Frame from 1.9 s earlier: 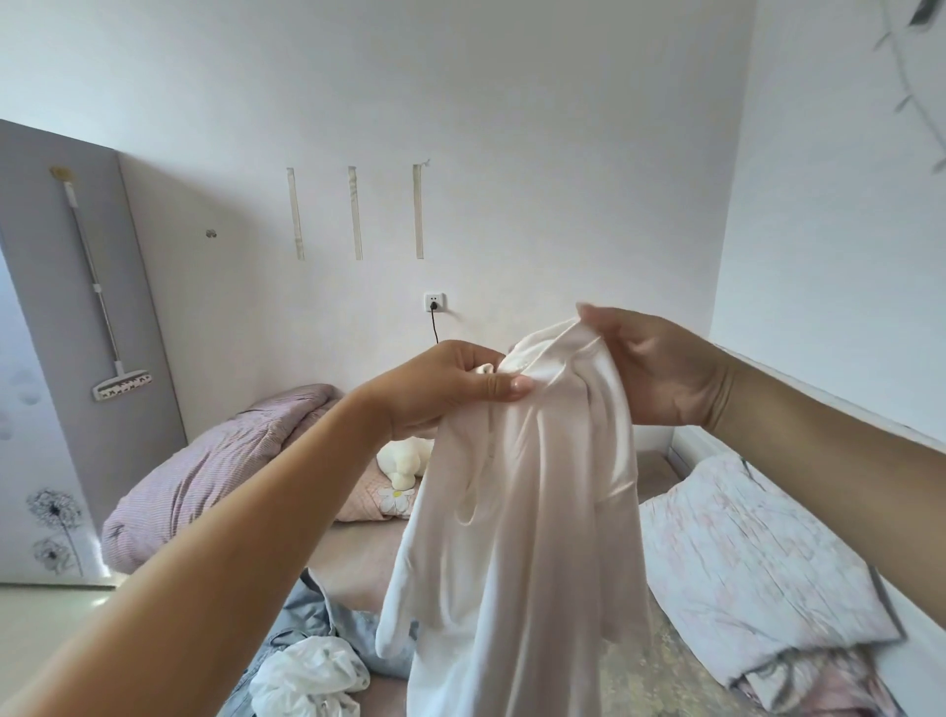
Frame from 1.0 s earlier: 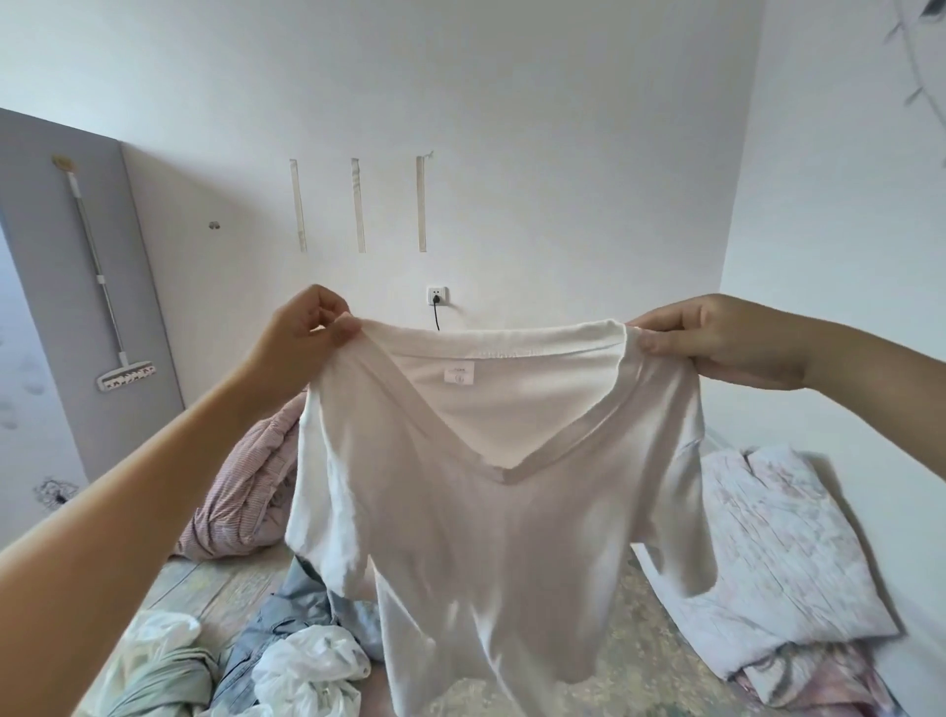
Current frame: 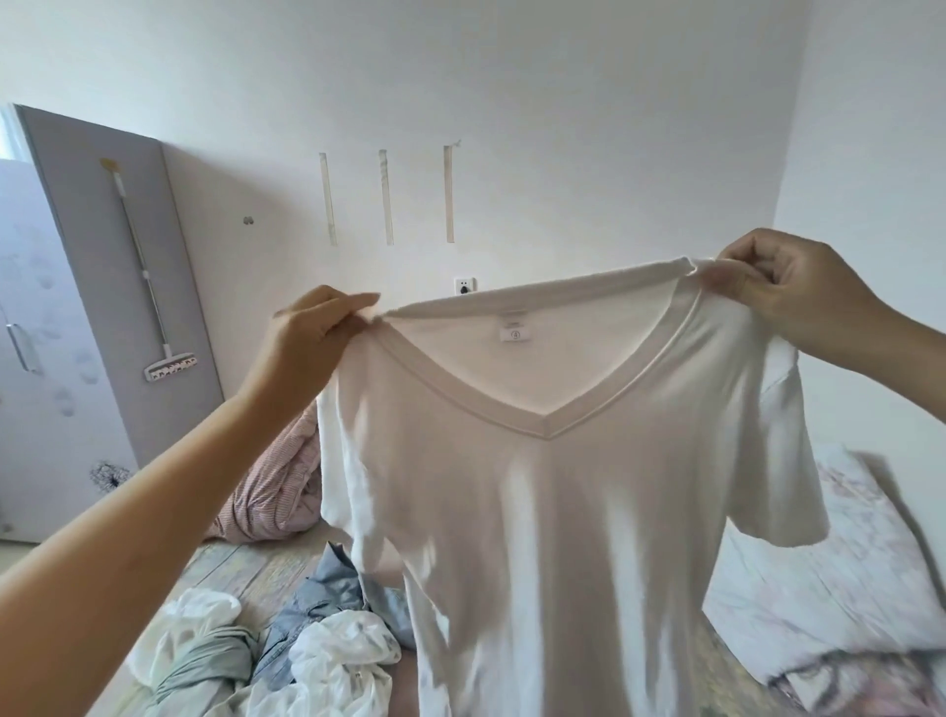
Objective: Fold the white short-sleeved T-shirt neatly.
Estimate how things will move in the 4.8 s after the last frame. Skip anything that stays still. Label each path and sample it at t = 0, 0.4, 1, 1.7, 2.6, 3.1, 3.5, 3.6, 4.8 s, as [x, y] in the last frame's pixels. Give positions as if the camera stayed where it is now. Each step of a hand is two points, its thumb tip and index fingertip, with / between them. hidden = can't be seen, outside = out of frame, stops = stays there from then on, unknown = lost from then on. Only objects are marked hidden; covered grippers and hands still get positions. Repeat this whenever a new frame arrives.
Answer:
white V-neck T-shirt: [554, 532] [570, 544] [601, 570] outside outside outside outside outside outside
left hand: [360, 319]/[369, 301] [363, 341]/[383, 320] [354, 356]/[369, 350] [382, 580]/[358, 603] outside [448, 649]/[439, 654] [446, 670]/[439, 649] [457, 690]/[447, 665] outside
right hand: [692, 274]/[707, 285] [708, 331]/[732, 326] [727, 369]/[716, 384] [690, 562]/[743, 598] [605, 715]/outside [578, 660]/[596, 671] [571, 661]/[580, 651] [577, 673]/[586, 661] outside

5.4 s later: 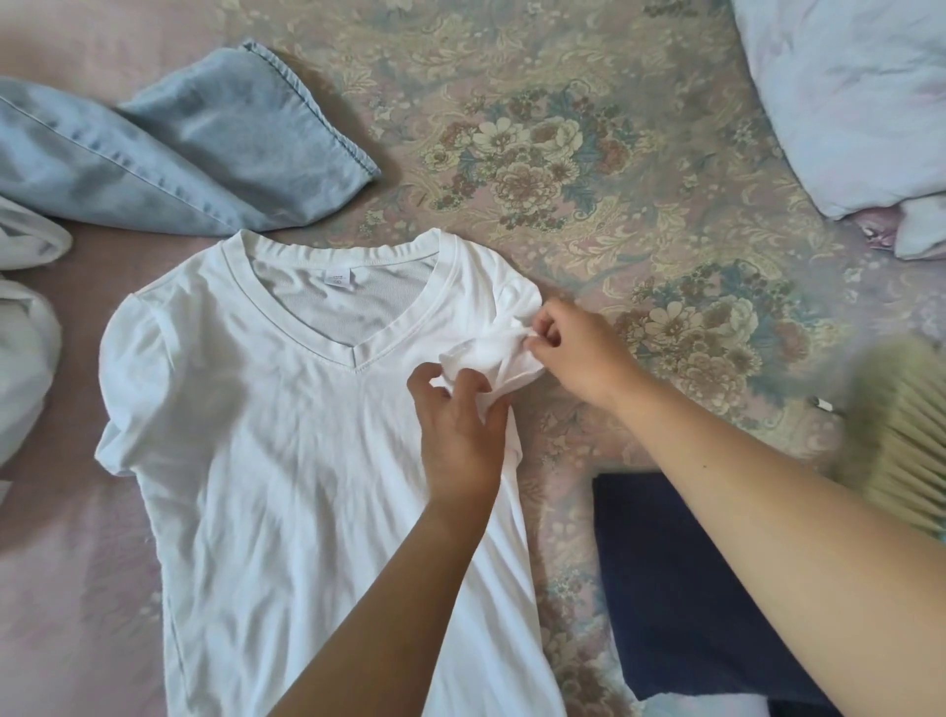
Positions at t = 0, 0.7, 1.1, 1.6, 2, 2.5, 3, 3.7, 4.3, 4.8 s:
white V-neck T-shirt: [337, 510] [351, 500] [346, 505] [359, 525] [359, 525] [354, 525] [351, 526] [356, 543] [353, 559] [347, 570]
left hand: [505, 400]/[482, 391] [572, 475]/[625, 437] [554, 474]/[552, 420] [499, 659]/[505, 581] outside outside outside outside outside outside
right hand: [523, 339]/[532, 336] [678, 337]/[663, 341] [637, 358]/[621, 316] [565, 496]/[552, 437] outside/[534, 688] [563, 670]/[558, 633] [597, 680]/[591, 657] outside outside outside

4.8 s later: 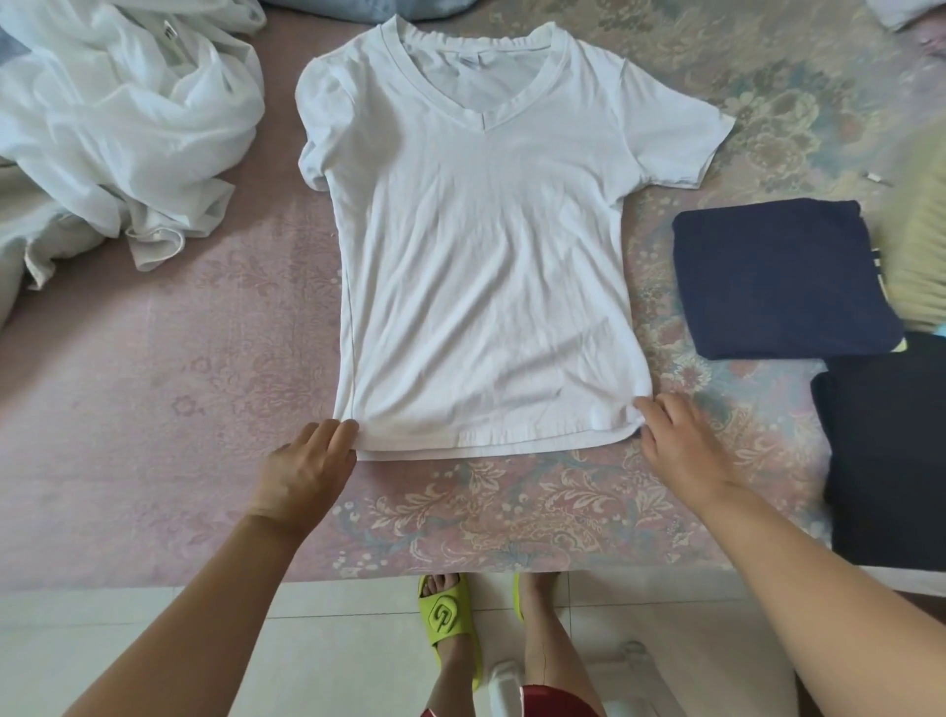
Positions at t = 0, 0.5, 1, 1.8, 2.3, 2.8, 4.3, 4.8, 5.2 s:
white V-neck T-shirt: [485, 259] [486, 255] [486, 254] [501, 288] [502, 288] [503, 283] [504, 230] [520, 247] [527, 249]
left hand: [341, 438]/[344, 436] [321, 431]/[314, 443] [320, 438]/[323, 444] [328, 513]/[348, 506] [334, 530]/[336, 525] [464, 435]/[455, 389] [434, 193]/[476, 159] [421, 148]/[424, 111] [443, 115]/[462, 137]
right hand: [662, 450]/[649, 416] [671, 415]/[666, 407] [720, 478]/[681, 432] [763, 484]/[701, 446] [723, 476]/[701, 451] [532, 416]/[535, 364] [491, 255]/[513, 230] [472, 233]/[490, 207] [442, 184]/[465, 162]

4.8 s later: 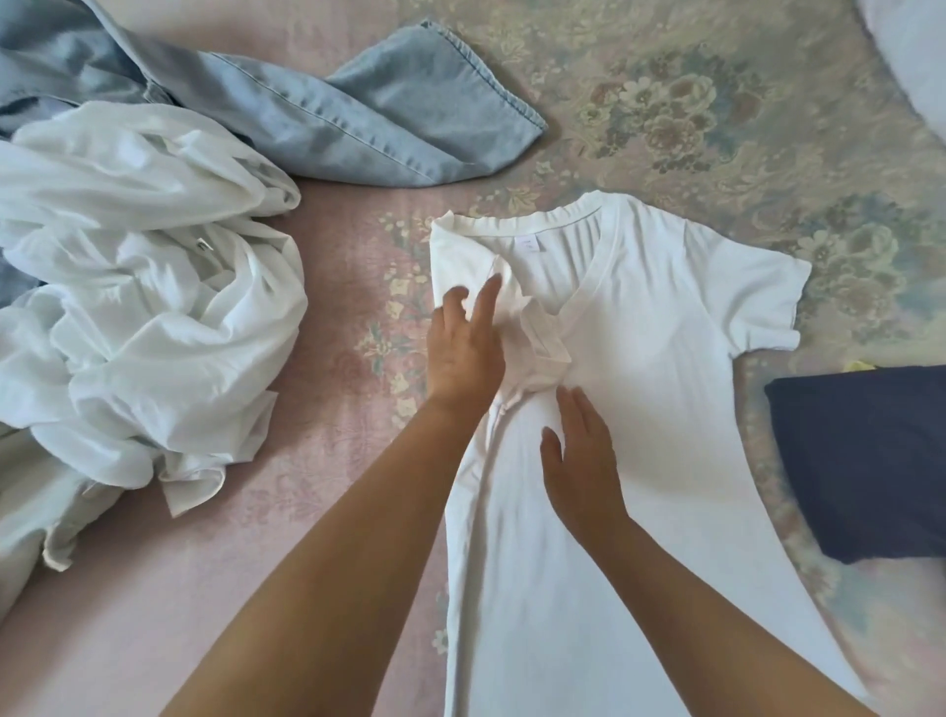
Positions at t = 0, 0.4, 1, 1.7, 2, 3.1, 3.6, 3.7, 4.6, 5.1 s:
white V-neck T-shirt: [613, 451] [616, 445] [615, 456] [583, 449] [582, 452] [600, 449] [604, 448] [607, 445] [610, 447] [612, 466]
left hand: [486, 335]/[485, 292] [509, 299]/[526, 312] [398, 246]/[398, 265] [280, 288]/[284, 299] [308, 294]/[306, 278] [439, 267]/[417, 269] [461, 271]/[411, 290] [456, 288]/[412, 284] [460, 263]/[443, 242] [478, 606]/[492, 554]
right hand: [552, 429]/[564, 389] [509, 368]/[530, 335] [434, 391]/[443, 370] [336, 444]/[351, 375] [325, 418]/[327, 365] [477, 366]/[488, 364] [492, 369]/[505, 355] [489, 366]/[501, 349] [511, 379]/[531, 367] outside/[485, 716]

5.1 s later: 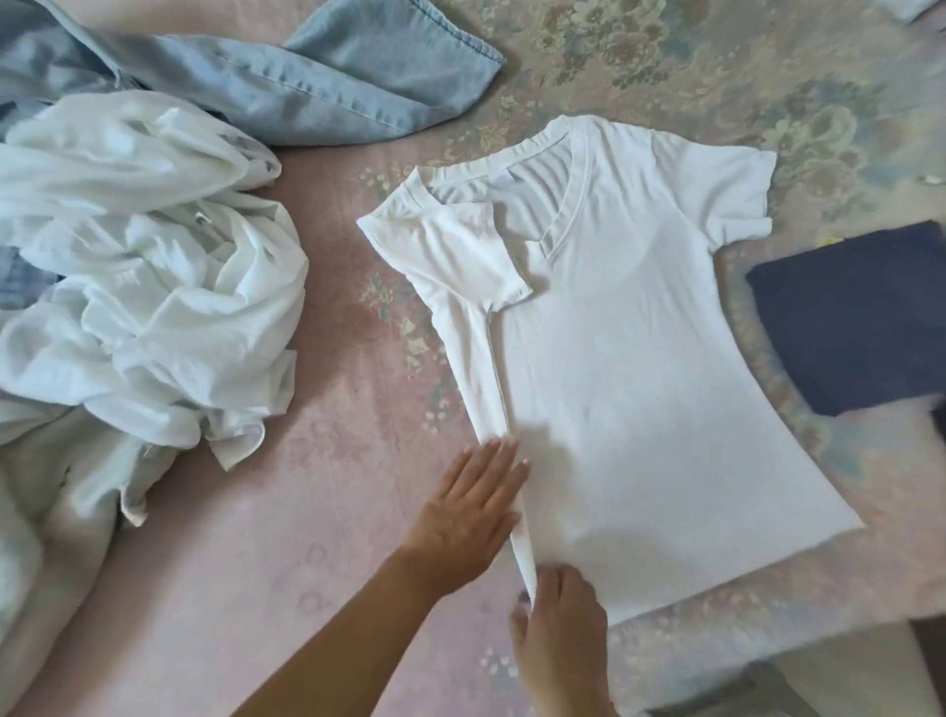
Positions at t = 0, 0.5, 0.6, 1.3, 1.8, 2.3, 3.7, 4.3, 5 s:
white V-neck T-shirt: [613, 370] [617, 380] [614, 380] [605, 376] [605, 376] [574, 363] [565, 367] [587, 373] [589, 378]
left hand: [511, 506]/[517, 463] [517, 610]/[549, 552] [540, 594]/[562, 556] [567, 656]/[599, 597] [618, 332]/[595, 289] [610, 331]/[590, 290] [586, 252]/[559, 215] [672, 473]/[700, 424] [557, 620]/[585, 565]
right hand: [509, 631]/[533, 600] [585, 596]/[593, 629] [587, 593]/[600, 625] [636, 607]/[642, 592] [660, 354]/[654, 322] [730, 170]/[747, 168] [629, 195]/[635, 189] [786, 479]/[802, 481] [790, 613]/[736, 508]

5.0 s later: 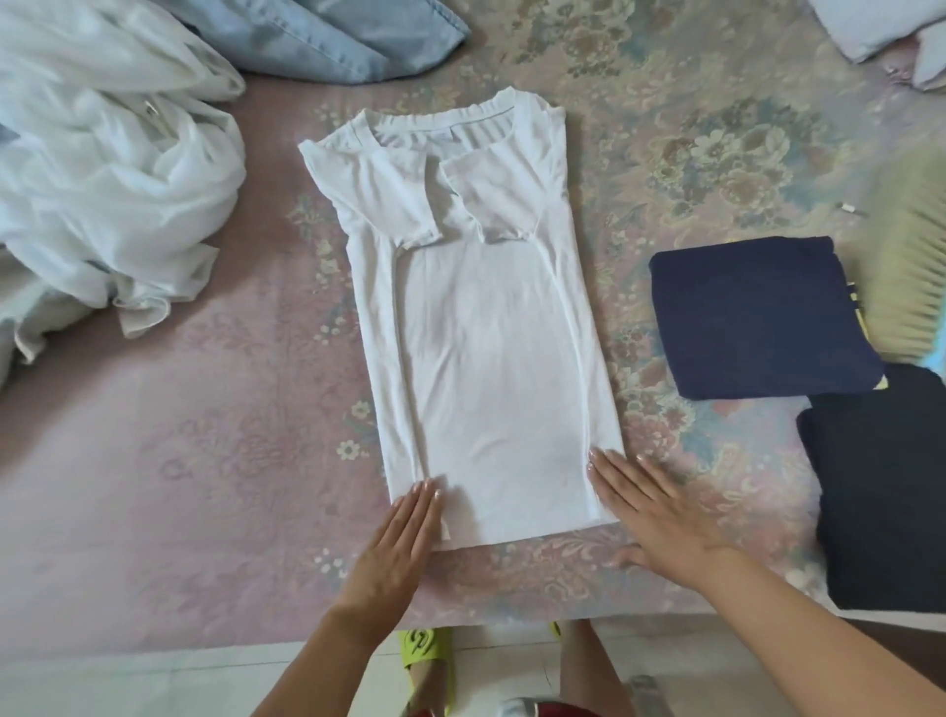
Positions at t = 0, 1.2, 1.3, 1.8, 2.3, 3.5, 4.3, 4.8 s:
white V-neck T-shirt: [480, 325] [473, 328] [474, 329] [462, 277] [463, 285] [464, 307] [462, 316] [460, 330]
left hand: [401, 540]/[433, 490] [384, 318]/[380, 331] [378, 322]/[376, 331] [329, 199]/[325, 216] [357, 211]/[325, 192] [345, 284]/[356, 311] [323, 326]/[329, 349] [327, 325]/[324, 358]
right hand: [620, 576]/[593, 472] [559, 291]/[564, 302] [561, 302]/[570, 319] [540, 161]/[541, 176] [531, 198]/[540, 166] [560, 194]/[549, 245] [571, 249]/[581, 275] [574, 256]/[586, 278]

